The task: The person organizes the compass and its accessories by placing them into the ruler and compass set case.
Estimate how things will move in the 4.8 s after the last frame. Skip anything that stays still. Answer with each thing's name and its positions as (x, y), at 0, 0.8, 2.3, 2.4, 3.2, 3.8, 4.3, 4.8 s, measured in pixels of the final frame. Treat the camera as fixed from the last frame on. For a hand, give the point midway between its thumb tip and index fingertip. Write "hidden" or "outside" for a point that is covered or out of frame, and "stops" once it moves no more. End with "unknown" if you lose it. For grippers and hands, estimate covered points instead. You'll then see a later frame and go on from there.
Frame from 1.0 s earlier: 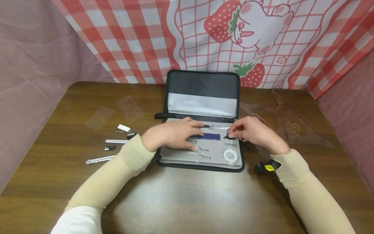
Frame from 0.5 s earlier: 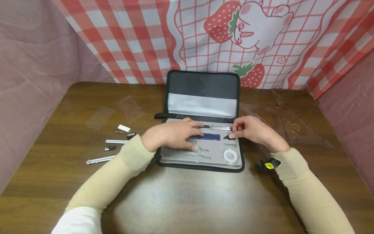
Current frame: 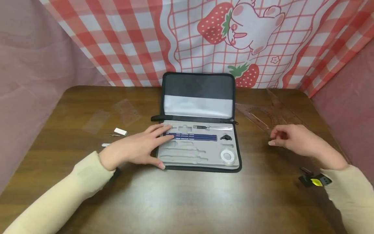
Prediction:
left hand: (174, 150) (177, 152) (180, 150) (180, 150) (180, 150) (179, 150) (179, 149) (139, 125)
right hand: (272, 142) (291, 161) (235, 146) (235, 146) (237, 146) (253, 130) (251, 136) (241, 149)

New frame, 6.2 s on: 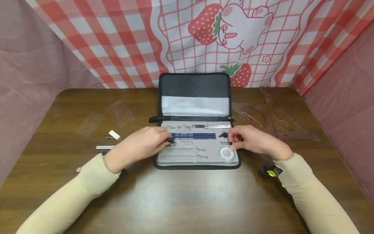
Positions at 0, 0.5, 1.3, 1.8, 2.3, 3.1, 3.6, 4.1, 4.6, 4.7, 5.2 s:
white eraser: (115, 135) (115, 135) (115, 135) (115, 135) (115, 135) (115, 136) (132, 131) (173, 130) (187, 128) stops
left hand: (173, 142) (175, 143) (175, 144) (176, 145) (151, 130) (122, 138) (138, 133) (178, 130) (188, 128) (189, 128) (183, 128)

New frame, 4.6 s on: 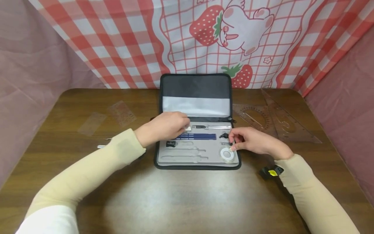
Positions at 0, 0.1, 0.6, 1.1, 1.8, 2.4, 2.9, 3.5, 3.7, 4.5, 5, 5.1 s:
silver divider compass with black head: (101, 146) (101, 146) (101, 146) (101, 146) (120, 148) (143, 143) (177, 145) (188, 147) (185, 146) (181, 149) stops
left hand: (189, 128) (189, 129) (183, 128) (139, 133) (129, 147) (151, 141) (183, 142) (195, 145) (189, 142) (181, 145) (185, 147) (185, 147)
right hand: (234, 146) (234, 146) (234, 145) (233, 146) (233, 146) (233, 146) (233, 145) (207, 148) (207, 147) (204, 149) (202, 153) (201, 153)

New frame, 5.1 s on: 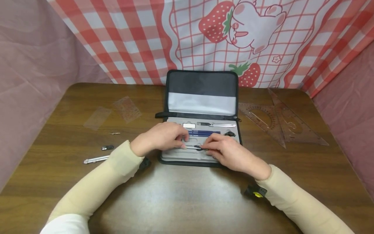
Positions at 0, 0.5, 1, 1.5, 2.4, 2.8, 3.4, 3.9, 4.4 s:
silver drawing compass with black head: (97, 159) (97, 159) (97, 159) (97, 159) (97, 159) (97, 159) (97, 159) (97, 159) (118, 154)
left hand: (189, 144) (190, 145) (190, 144) (190, 143) (189, 144) (189, 144) (177, 141) (125, 149) (122, 157)
right hand: (206, 151) (205, 150) (203, 144) (201, 147) (200, 148) (200, 148) (219, 153) stops

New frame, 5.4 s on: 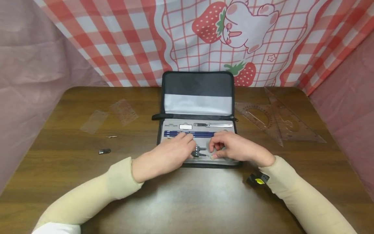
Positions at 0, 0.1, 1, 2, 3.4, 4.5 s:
silver drawing compass with black head: (192, 155) (195, 155) (196, 155) (185, 154) stops
left hand: (196, 153) (199, 152) (200, 155) (187, 147) (186, 149) (140, 138)
right hand: (215, 155) (215, 154) (211, 156) (206, 153) (204, 159) (206, 159)

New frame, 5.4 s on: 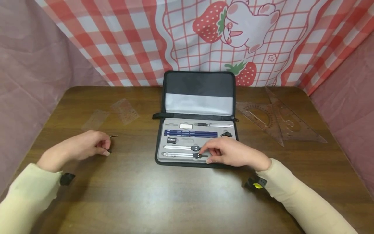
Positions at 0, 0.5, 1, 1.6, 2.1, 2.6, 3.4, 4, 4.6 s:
small black lead case: (109, 151) (161, 137) (190, 141) stops
left hand: (115, 151) (165, 139) (193, 140) (194, 139) (191, 139) (191, 139) (188, 137) (193, 137) (189, 134)

